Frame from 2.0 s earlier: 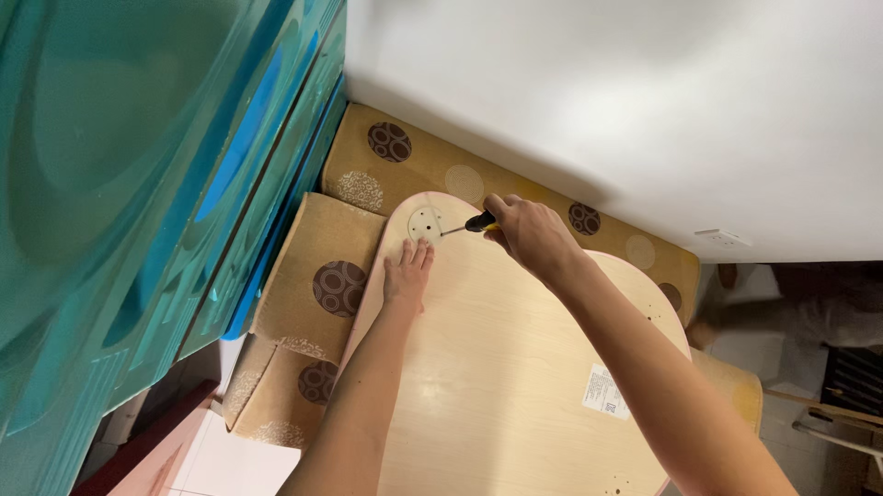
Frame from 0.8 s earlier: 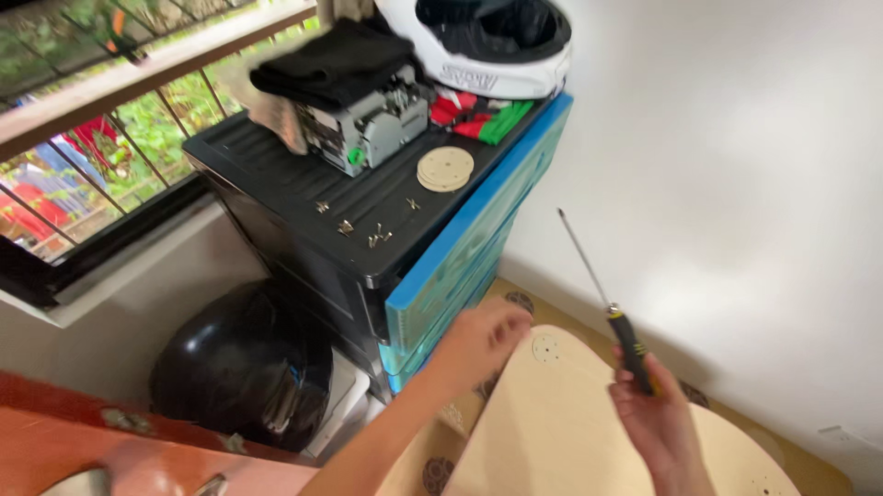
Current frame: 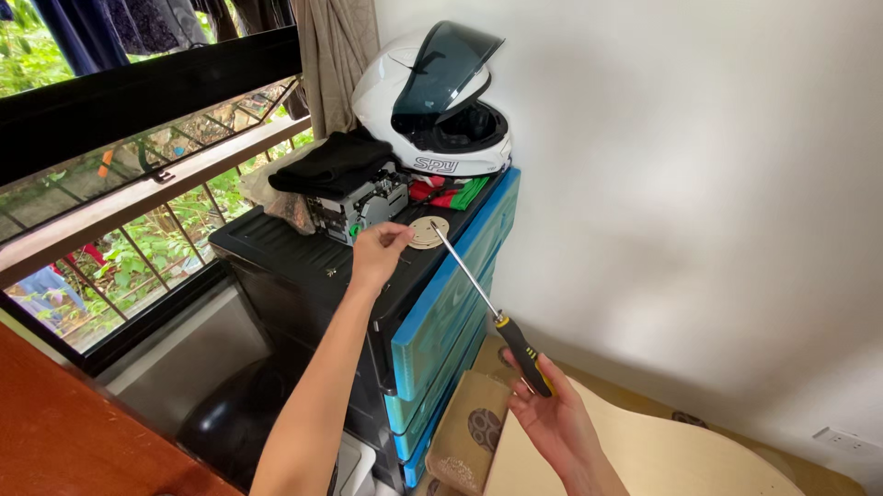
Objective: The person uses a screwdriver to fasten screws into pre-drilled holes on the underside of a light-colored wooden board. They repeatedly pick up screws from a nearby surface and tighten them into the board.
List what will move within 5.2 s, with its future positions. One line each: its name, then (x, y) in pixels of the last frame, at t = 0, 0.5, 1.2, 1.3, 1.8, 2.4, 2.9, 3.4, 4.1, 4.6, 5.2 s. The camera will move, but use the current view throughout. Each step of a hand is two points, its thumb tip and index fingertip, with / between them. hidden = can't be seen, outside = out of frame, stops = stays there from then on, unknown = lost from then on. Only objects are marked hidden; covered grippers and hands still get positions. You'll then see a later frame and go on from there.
black and yellow screwdriver: (499, 318) (547, 348) (576, 360) (576, 361) (583, 365) (590, 467) (578, 448) (576, 424) (567, 410) (556, 398) (551, 400)
small metal screw: (411, 230) (501, 219) (533, 232) (533, 234) (538, 250) (553, 444) (549, 443) (552, 442) (553, 442) (541, 405) (543, 407)
left hand: (411, 233)/(412, 231) (491, 211)/(503, 217) (529, 221)/(537, 230) (530, 223)/(537, 231) (534, 245)/(540, 250) (553, 445)/(556, 446) (555, 455)/(554, 446) (555, 448)/(556, 443) (557, 448)/(560, 445) (551, 484)/(544, 442) (547, 481)/(545, 443)
right hand: (546, 359)/(523, 351) (590, 402)/(562, 383) (617, 415)/(591, 396) (616, 415)/(593, 398) (601, 425)/(613, 410) outside/(607, 481) (587, 472)/(591, 460) (592, 443)/(587, 429) (584, 422)/(576, 413) (560, 400)/(569, 391) (549, 398)/(557, 384)

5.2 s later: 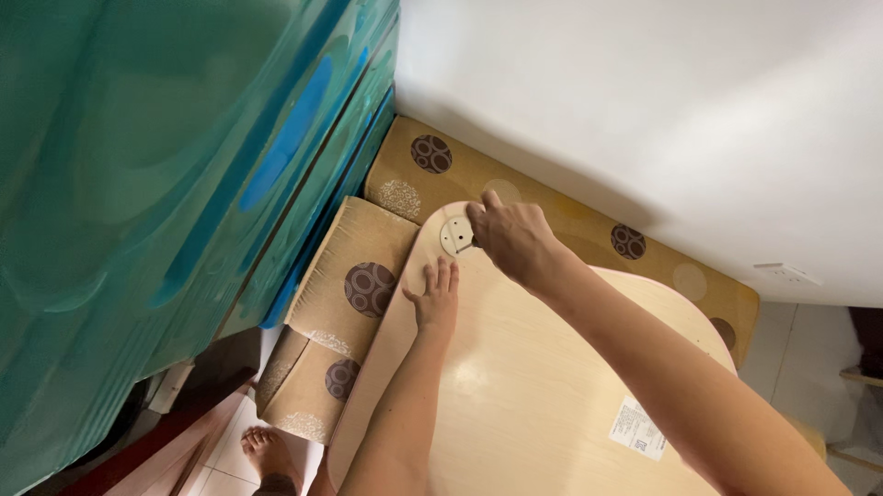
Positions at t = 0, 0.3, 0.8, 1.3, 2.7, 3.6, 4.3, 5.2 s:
right hand: (471, 239)/(491, 215) (479, 231)/(481, 206) (477, 242)/(488, 216) (471, 241)/(496, 234) (484, 248)/(501, 225) (482, 242)/(508, 239) (478, 248)/(472, 214) (471, 245)/(479, 221)

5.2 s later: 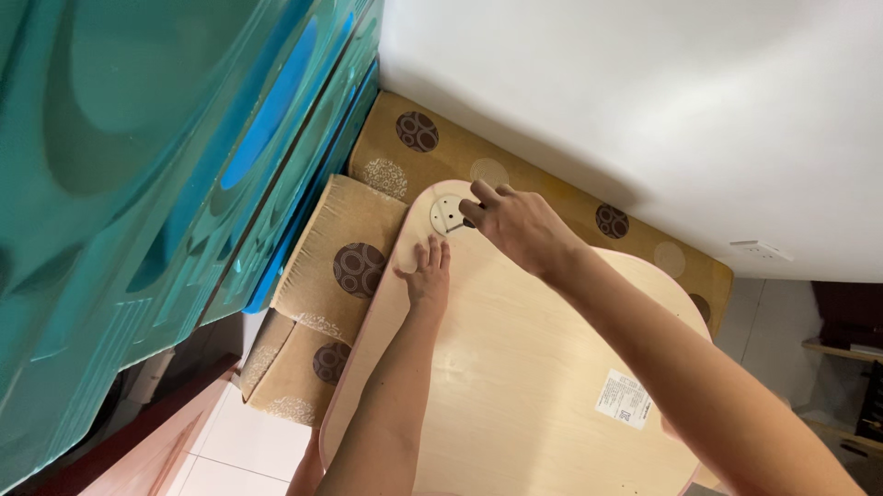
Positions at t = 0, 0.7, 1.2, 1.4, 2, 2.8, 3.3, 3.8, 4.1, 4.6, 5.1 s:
black and yellow screwdriver: (468, 222) (470, 218) (468, 219) (469, 217) (466, 215) (466, 222) (464, 226) (462, 230) (464, 229) (462, 230) (462, 241)
left hand: (435, 290)/(443, 242) (436, 292)/(443, 240) (435, 288)/(443, 241) (435, 288)/(442, 241) (433, 290)/(441, 240) (430, 292)/(438, 240) (421, 267)/(437, 240) (417, 273)/(437, 242) (413, 277)/(436, 244) (414, 276)/(435, 245) (415, 334)/(425, 280)
right hand: (464, 220)/(472, 196) (477, 213)/(515, 223) (474, 216)/(507, 220) (477, 207)/(476, 185) (469, 211)/(470, 193) (470, 224)/(484, 211) (462, 229)/(464, 216) (461, 231)/(477, 205) (463, 229)/(481, 206) (463, 231)/(481, 210) (462, 239)/(479, 220)

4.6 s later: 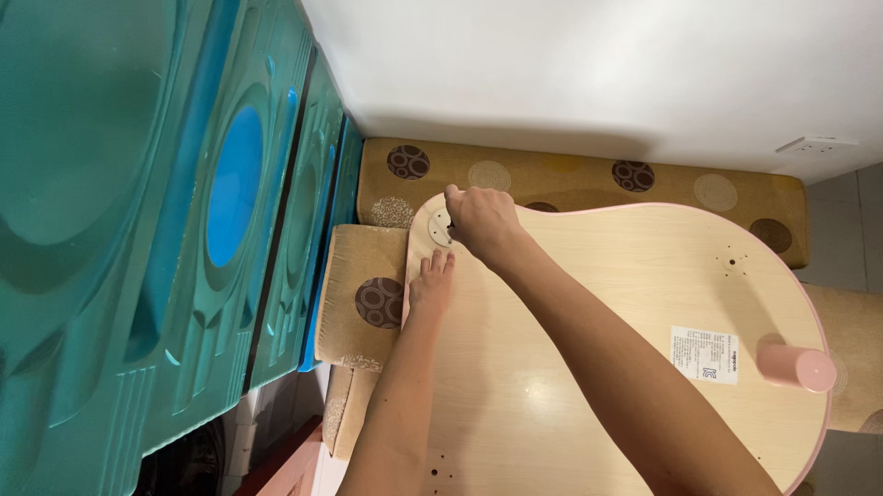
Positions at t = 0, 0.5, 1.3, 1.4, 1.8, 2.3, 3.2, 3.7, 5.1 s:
black and yellow screwdriver: (451, 231) (456, 241) (485, 154) (395, 170) hidden hidden outside outside (518, 366)
left hand: (439, 287)/(450, 251) (453, 341)/(447, 287) (427, 351)/(416, 298) (347, 374)/(341, 319) unknown
right hand: (453, 232)/(462, 207) (455, 239)/(465, 217) (521, 255)/(498, 229) (417, 350)/(379, 282) unknown

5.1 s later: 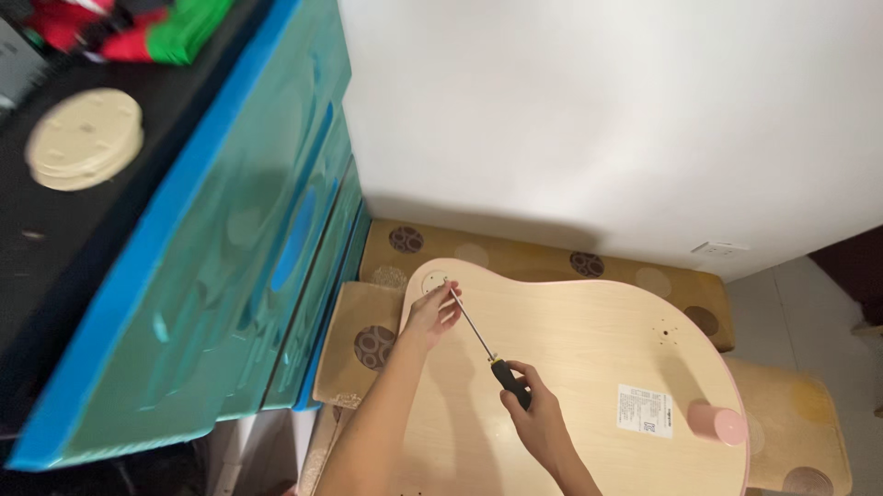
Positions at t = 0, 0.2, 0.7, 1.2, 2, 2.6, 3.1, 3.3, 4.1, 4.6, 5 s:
black and yellow screwdriver: (494, 360) (485, 348) (474, 316) (461, 292) (443, 273) (443, 272) (445, 270) (441, 276) (439, 279) (440, 273) (434, 272)
small metal screw: (447, 281) (444, 299) (441, 296) (432, 284) (430, 285) (434, 282) (439, 286) (437, 287) (435, 287) hidden hidden
left hand: (446, 286)/(455, 288) (446, 302)/(452, 300) (445, 299)/(449, 296) (443, 302)/(446, 305) (436, 333)/(435, 310) (434, 327)/(436, 316) (432, 328)/(433, 318) (431, 329)/(434, 318) (427, 329)/(433, 312) (448, 279)/(442, 269) (451, 278)/(443, 264)
right hand: (503, 391)/(507, 366) (494, 372)/(498, 350) (486, 333)/(486, 317) (481, 297)/(472, 288) (446, 264)/(446, 252) (439, 271)/(444, 250) (442, 272)/(441, 251) (433, 271)/(443, 252) (445, 272)/(443, 255) (445, 274)/(445, 255) (433, 273)/(445, 263)

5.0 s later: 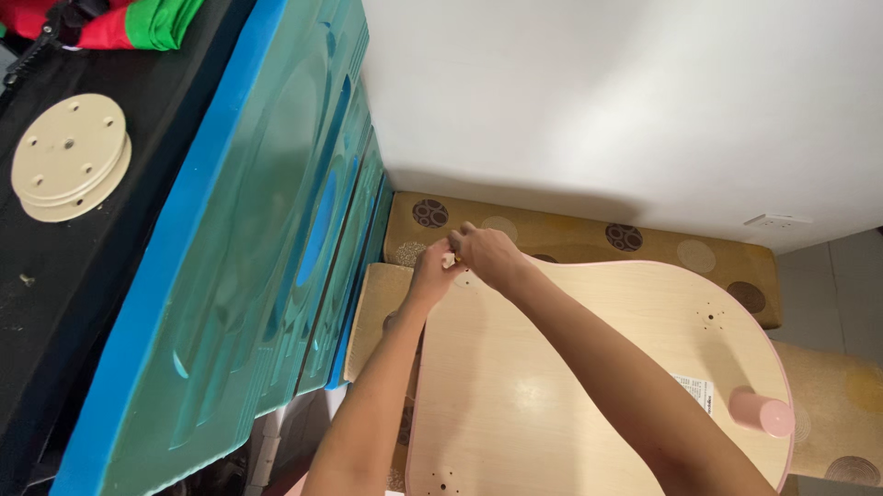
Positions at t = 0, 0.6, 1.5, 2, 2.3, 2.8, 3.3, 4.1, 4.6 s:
left hand: (473, 263)/(465, 247) (471, 270)/(465, 243) (471, 270)/(445, 217) (477, 271)/(461, 235) (479, 266)/(466, 235) (476, 265)/(467, 243) (467, 260)/(457, 224) (468, 264)/(464, 244) (467, 257)/(458, 248)

